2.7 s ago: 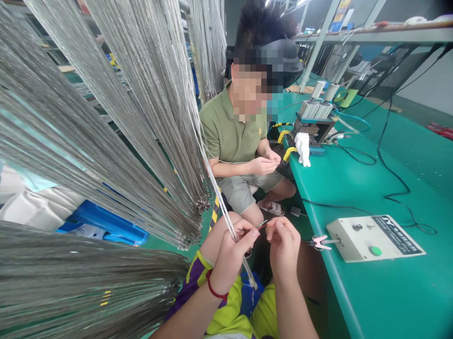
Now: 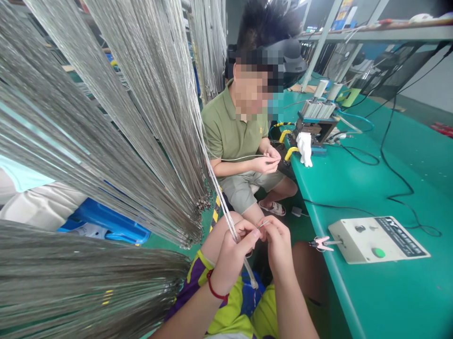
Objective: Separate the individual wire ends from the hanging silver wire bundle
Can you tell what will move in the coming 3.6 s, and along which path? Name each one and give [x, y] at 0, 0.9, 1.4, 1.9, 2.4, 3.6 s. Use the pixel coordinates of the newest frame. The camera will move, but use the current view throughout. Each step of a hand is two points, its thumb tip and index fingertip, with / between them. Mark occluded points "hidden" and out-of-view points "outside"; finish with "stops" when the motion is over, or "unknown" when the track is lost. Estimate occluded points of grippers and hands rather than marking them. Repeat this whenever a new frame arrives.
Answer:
left hand: [260, 230]/[260, 237] [263, 239]/[266, 244] [259, 233]/[261, 242] [264, 235]/[267, 244] [270, 235]/[264, 233] [267, 239]/[265, 248]
right hand: [262, 222]/[258, 228] [272, 221]/[267, 223] [262, 231]/[255, 230] [275, 223]/[271, 232] [271, 231]/[269, 228] [280, 226]/[270, 230]

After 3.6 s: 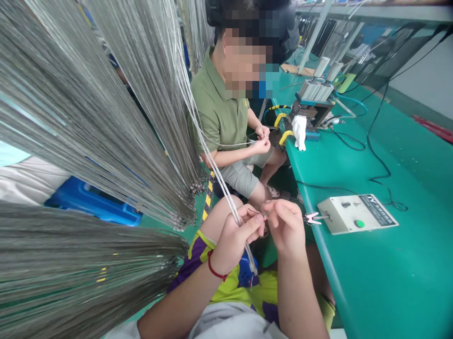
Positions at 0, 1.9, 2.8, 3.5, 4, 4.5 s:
silver cable with stripped wire ends: [233, 205] [266, 137] [260, 142] [240, 135] stops
silver cable with stripped wire ends: [230, 204] [248, 182] [245, 189] [260, 185] [251, 181] [248, 188]
silver cable with stripped wire ends: [234, 216] [249, 192] [244, 199] [241, 188] [236, 183] [229, 187]
left hand: [263, 215]/[260, 223] [274, 197]/[280, 211] [268, 202]/[273, 206] [266, 181]/[267, 203] [295, 193]/[298, 195] [297, 200]/[292, 209]
right hand: [275, 203]/[265, 206] [313, 140]/[314, 143] [291, 147]/[295, 147] [297, 233]/[281, 217] [271, 214]/[272, 232] [290, 195]/[285, 194]

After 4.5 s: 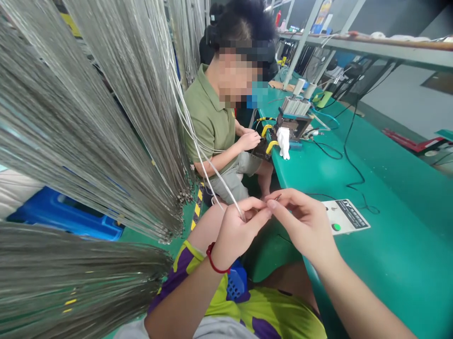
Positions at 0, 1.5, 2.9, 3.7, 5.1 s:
silver cable with stripped wire ends: [214, 197] [214, 197] [223, 200] [231, 208] [232, 211]
left hand: [277, 208]/[273, 217] [268, 205]/[270, 203] [263, 202]/[262, 209] [265, 210]/[262, 210] [262, 210]/[261, 210]
right hand: [270, 204]/[267, 203] [268, 209]/[261, 199] [273, 207]/[272, 212] [272, 209]/[273, 214] [267, 217]/[266, 221]

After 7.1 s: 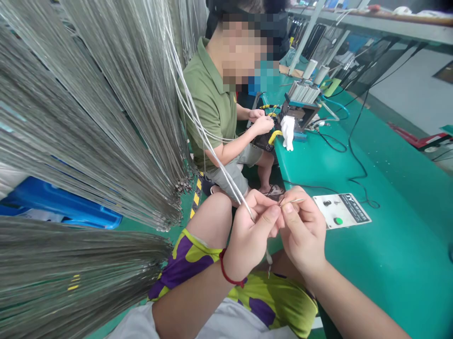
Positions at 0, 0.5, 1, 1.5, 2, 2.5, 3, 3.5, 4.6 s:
silver cable with stripped wire ends: [239, 195] [234, 189] [227, 223] [198, 227] [205, 220] [217, 191] [222, 205] [201, 217] [224, 202]
silver cable with stripped wire ends: [235, 198] [224, 198] [240, 233] [197, 204] [197, 198] [220, 209] [227, 220] [205, 190] [227, 194]
left hand: [284, 206]/[275, 212] [287, 240]/[279, 236] [309, 316]/[292, 294] [254, 225]/[252, 231] [255, 218]/[260, 224] [269, 208]/[260, 216] [272, 255]/[272, 249] [256, 218]/[251, 226] [278, 216]/[264, 221]
right hand: [285, 205]/[282, 207] [297, 227]/[285, 238] unknown

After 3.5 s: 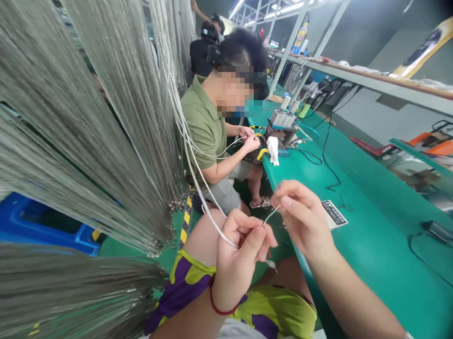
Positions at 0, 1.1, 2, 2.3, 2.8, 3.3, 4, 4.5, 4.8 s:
silver cable with stripped wire ends: [218, 230] [232, 216] [234, 218] [232, 213] [232, 213] [234, 214] [237, 211] [241, 212] [242, 212]
silver cable with stripped wire ends: [219, 207] [235, 209] [233, 211] [235, 219] [233, 201] [232, 207] [235, 213] [241, 216] [243, 217]
left hand: [262, 225]/[258, 233] [277, 223]/[266, 229] [267, 218]/[264, 220] [264, 216]/[260, 215] [262, 218]/[254, 221] [266, 217]/[261, 221] [272, 221]/[271, 216] [272, 218]/[276, 220] [275, 220]/[276, 226]
right hand: [279, 198]/[277, 195] [282, 210]/[281, 209] [270, 217]/[271, 220] [261, 218]/[260, 214] [261, 214]/[257, 213] [269, 216]/[270, 219] [270, 218]/[267, 217] [273, 216]/[269, 217] [280, 211]/[278, 213]

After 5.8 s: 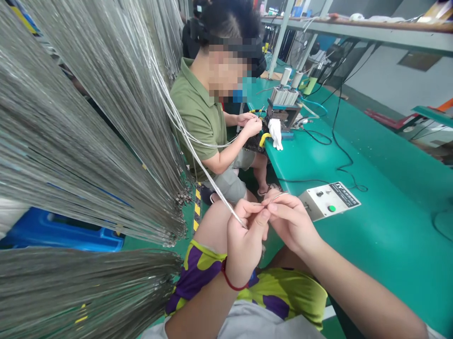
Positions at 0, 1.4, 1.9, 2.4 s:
silver cable with stripped wire ends: [229, 206] [239, 191] [235, 207] [238, 204]
silver cable with stripped wire ends: [227, 204] [241, 201] [236, 197] [239, 196]
left hand: [269, 208]/[262, 214] [274, 204]/[268, 217] [272, 210]/[265, 217] [278, 213]/[270, 217]
right hand: [267, 207]/[271, 206] [278, 203]/[280, 205] [345, 162]/[345, 163] [284, 199]/[289, 204]

